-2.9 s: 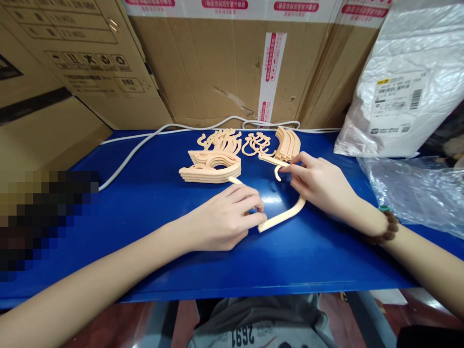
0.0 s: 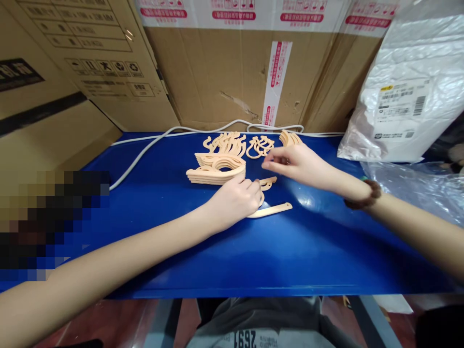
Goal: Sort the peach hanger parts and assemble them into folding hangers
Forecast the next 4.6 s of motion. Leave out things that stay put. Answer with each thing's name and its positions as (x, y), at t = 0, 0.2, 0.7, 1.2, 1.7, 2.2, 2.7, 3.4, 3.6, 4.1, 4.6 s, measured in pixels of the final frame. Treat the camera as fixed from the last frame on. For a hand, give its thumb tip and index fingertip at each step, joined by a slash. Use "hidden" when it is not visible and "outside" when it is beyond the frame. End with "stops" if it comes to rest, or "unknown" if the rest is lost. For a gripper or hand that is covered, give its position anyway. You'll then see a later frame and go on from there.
peach curved hanger arm: (255, 188) (265, 183) (269, 180) stops
peach curved hanger arm: (267, 211) (271, 210) (281, 208) (282, 207) (276, 209) (280, 209) (277, 199) stops
small peach hanger hook: hidden hidden hidden (220, 143) (256, 103) (300, 179) (298, 189) (302, 193) (301, 194) (303, 198) (304, 199)
left hand: (257, 192)/(256, 192) (258, 190)/(257, 193) (275, 205)/(274, 202) (277, 209)/(276, 205) (277, 213)/(277, 198) (277, 213)/(272, 210) (275, 203)/(270, 202) stops
right hand: (263, 166)/(265, 169) (240, 144)/(239, 144) (217, 147)/(228, 141) (218, 145)/(225, 140) (249, 101)/(256, 98) (294, 178)/(296, 182) (293, 186)/(301, 199) (293, 197)/(291, 199) (294, 197)/(292, 194) (294, 198)/(288, 188) (294, 199)/(286, 187)

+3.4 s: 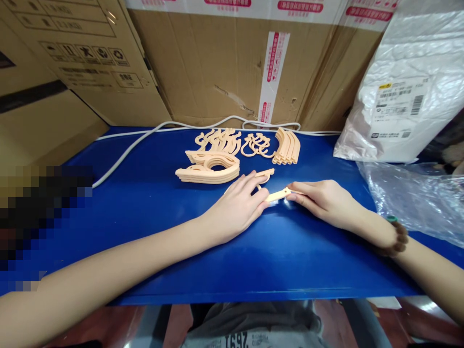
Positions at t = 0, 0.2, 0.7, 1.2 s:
right hand: (288, 197)/(286, 199) (289, 197)/(287, 193) (289, 198)/(283, 187) (289, 199)/(281, 186)

